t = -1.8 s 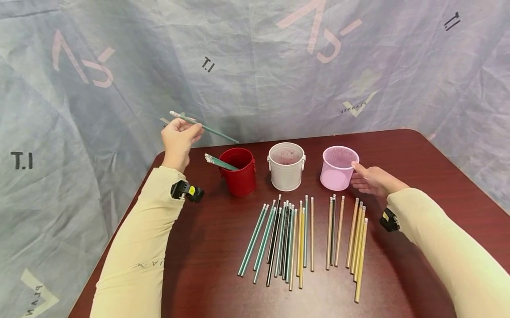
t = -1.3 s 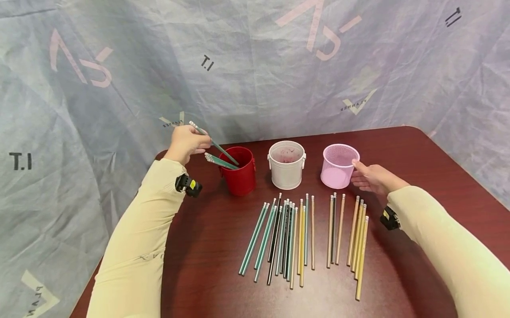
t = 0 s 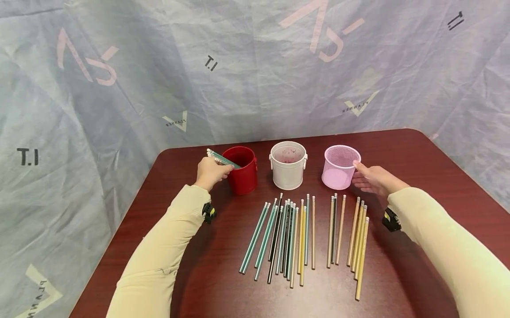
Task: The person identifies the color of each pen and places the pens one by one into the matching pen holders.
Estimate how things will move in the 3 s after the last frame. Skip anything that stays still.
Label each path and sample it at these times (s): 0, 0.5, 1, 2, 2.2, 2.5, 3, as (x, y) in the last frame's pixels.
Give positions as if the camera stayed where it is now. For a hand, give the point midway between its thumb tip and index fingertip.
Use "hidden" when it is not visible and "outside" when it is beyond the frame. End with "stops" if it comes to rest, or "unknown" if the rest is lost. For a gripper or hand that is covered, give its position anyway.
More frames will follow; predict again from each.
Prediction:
green pencil: (253, 237) (253, 237) (253, 237) (250, 237) (249, 229) (251, 221) hidden
left hand: (231, 168) (228, 166) (244, 195) (257, 227) (257, 223) (261, 210) unknown

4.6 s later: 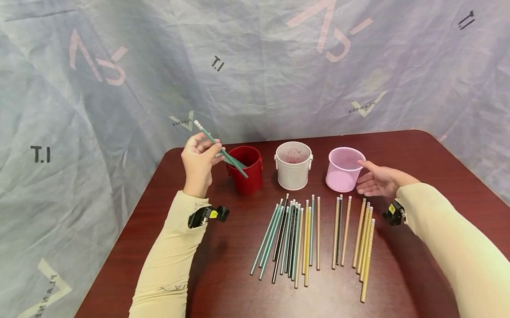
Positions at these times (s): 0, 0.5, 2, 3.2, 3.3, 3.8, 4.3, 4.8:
green pencil: (221, 149) (214, 131) (240, 157) (231, 159) (231, 159) hidden hidden hidden
left hand: (215, 139) (208, 123) (241, 157) (229, 164) (230, 165) (256, 194) (268, 222) (269, 220)

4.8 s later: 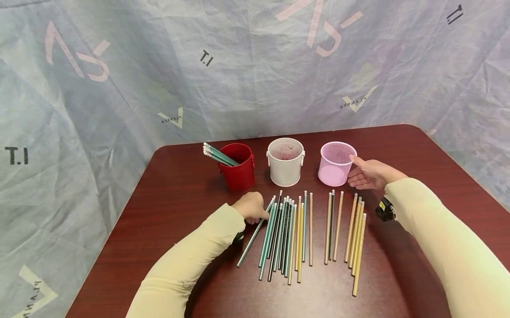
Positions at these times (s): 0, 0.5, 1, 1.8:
green pencil: (257, 231) (254, 210) (242, 171) hidden
left hand: (262, 218) (264, 199) (244, 161) unknown

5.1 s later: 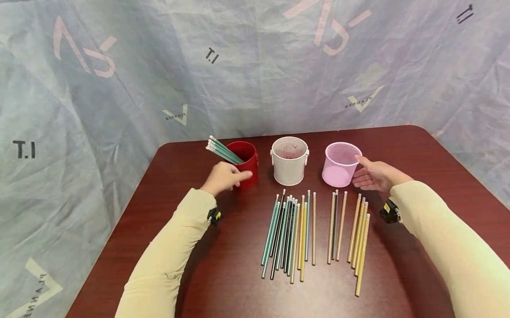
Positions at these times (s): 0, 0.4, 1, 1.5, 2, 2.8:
green pencil: (270, 230) (270, 230) (269, 230) (269, 230) (274, 213) hidden
left hand: (246, 181) (264, 216) (269, 218) (271, 219) (279, 203) unknown

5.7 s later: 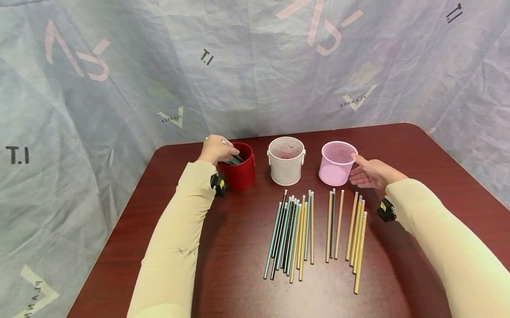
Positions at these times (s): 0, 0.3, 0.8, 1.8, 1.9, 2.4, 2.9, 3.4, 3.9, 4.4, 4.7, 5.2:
green pencil: (273, 241) (273, 241) (273, 241) (271, 240) (271, 239) (271, 207) (228, 153) (193, 136) (210, 151) (216, 158) (218, 160) (224, 163)
left hand: (236, 152) (226, 160) (214, 179) (275, 220) (275, 220) (275, 193) (222, 146) (184, 132) (202, 147) (211, 156) (215, 160) (222, 170)

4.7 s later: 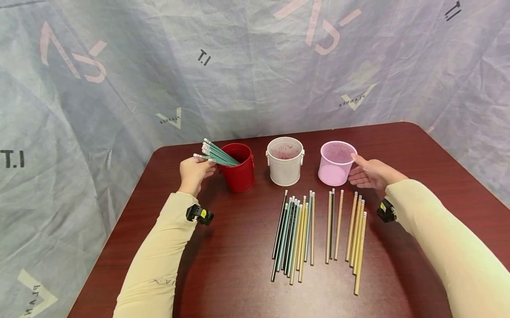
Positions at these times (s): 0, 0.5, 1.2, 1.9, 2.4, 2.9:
left hand: (213, 161) (220, 171) (262, 224) (285, 222) (286, 225) unknown

